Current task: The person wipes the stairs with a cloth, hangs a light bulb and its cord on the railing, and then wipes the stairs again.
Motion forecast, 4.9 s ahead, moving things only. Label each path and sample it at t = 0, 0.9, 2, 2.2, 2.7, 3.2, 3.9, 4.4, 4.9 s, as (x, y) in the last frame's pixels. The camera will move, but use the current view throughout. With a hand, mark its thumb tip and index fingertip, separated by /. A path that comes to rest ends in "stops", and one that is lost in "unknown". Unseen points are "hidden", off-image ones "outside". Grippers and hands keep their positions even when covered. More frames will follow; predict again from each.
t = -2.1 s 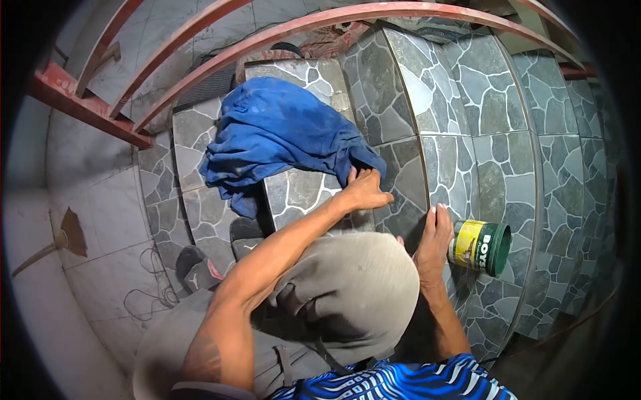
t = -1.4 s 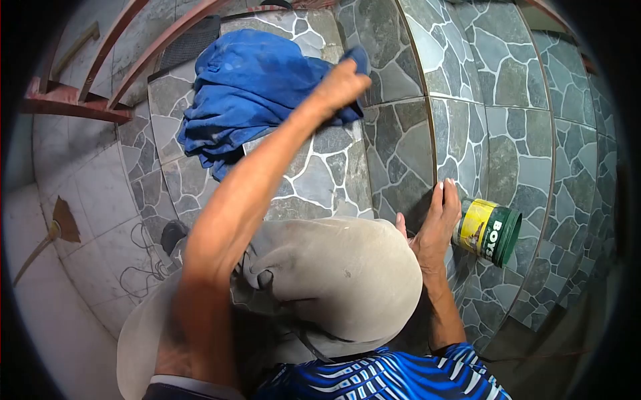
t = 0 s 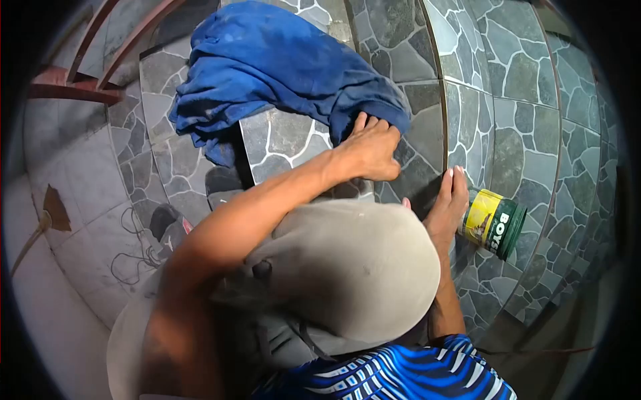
blue cloth: (275, 72) (272, 70) (260, 80) (257, 81) (255, 82) (260, 85) (257, 80) (285, 92) (282, 86)
left hand: (388, 151)/(380, 129) (382, 155)/(376, 135) (371, 146)/(371, 127) (370, 113)/(365, 109) (383, 99)/(369, 99) (392, 104)/(375, 103) (392, 107)/(377, 104) (424, 132)/(413, 124) (422, 148)/(412, 139)

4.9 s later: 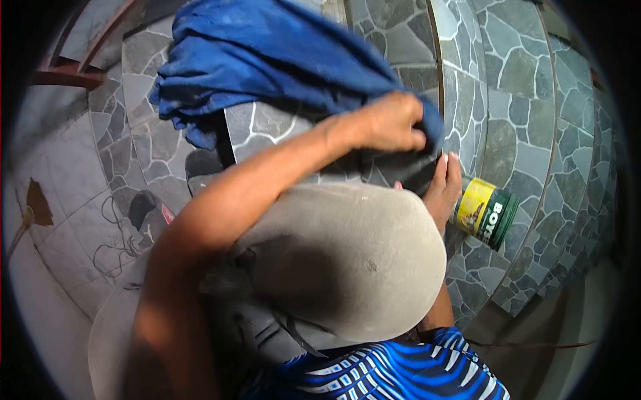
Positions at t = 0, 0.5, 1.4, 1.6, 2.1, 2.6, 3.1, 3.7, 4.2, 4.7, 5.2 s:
blue cloth: (270, 62) (259, 62) (254, 54) (254, 54) (238, 44) (245, 35) (273, 52) (257, 47) (259, 43) (250, 50) (242, 45)
left hand: (418, 132)/(406, 122) (408, 115)/(400, 111) (383, 104)/(372, 92) (385, 131)/(366, 107) (346, 57)/(344, 45) (336, 72)/(341, 62) (343, 149)/(347, 140) (341, 103)/(344, 93) (340, 104)/(348, 90) (341, 116)/(349, 103) (337, 106)/(348, 87)

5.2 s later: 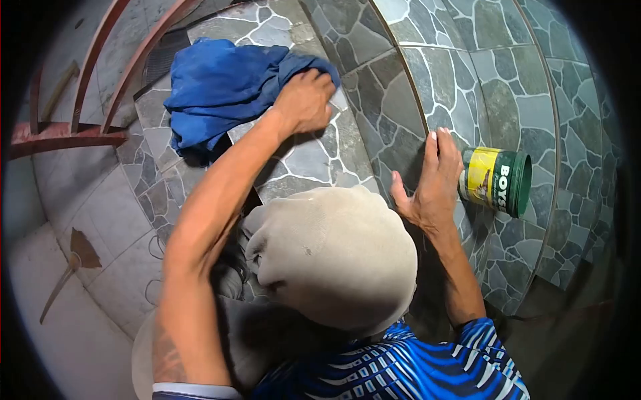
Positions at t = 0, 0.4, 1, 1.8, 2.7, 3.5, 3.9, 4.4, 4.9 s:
blue cloth: (230, 88) (244, 85) (234, 84) (260, 31) (231, 61) (235, 71) (236, 72) (233, 69) (226, 70)
left hand: (326, 116)/(332, 97) (324, 134)/(330, 113) (319, 118)/(321, 95) outside (347, 53)/(352, 47) (341, 44)/(336, 33) (346, 59)/(344, 49) (339, 45)/(336, 33) (326, 29)/(317, 17)
right hand: (401, 176)/(435, 136) (404, 174)/(437, 133) (405, 174)/(439, 133) (410, 174)/(443, 136) (407, 174)/(439, 131) (404, 168)/(430, 123) stops

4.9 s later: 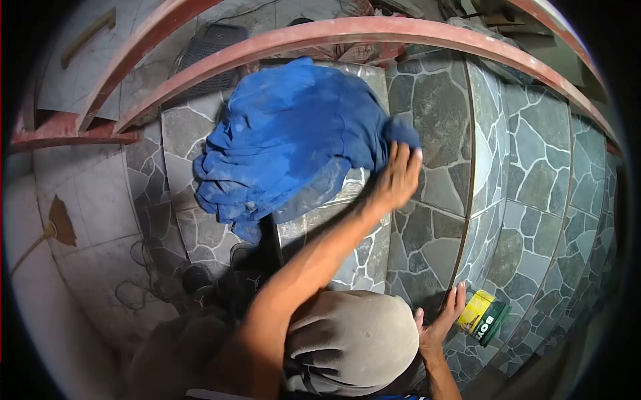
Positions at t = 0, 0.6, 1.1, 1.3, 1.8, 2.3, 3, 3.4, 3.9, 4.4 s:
blue cloth: (288, 140) (285, 132) (278, 130) (281, 130) (284, 145) (286, 144) (282, 141) (281, 142) (283, 144) (292, 149)
left hand: (410, 147)/(408, 128) (411, 116)/(408, 111) (408, 98)/(402, 98) (406, 113)/(400, 111) (411, 191)/(403, 181) (417, 183)/(405, 171) (408, 162)/(400, 156) (406, 160)/(399, 148) (408, 202)/(400, 182) (414, 223)/(405, 200)

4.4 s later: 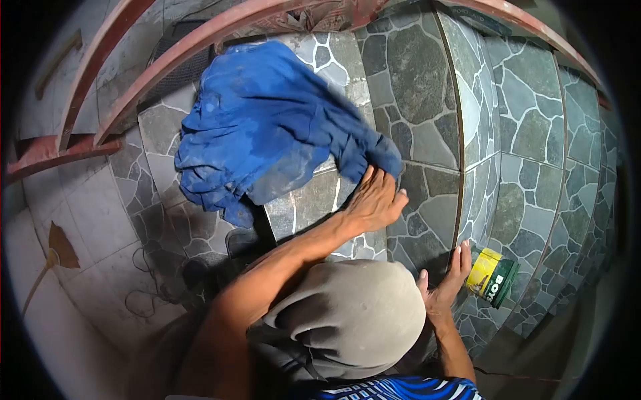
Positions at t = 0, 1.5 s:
left hand: (406, 183)/(394, 161) (406, 205)/(402, 190)

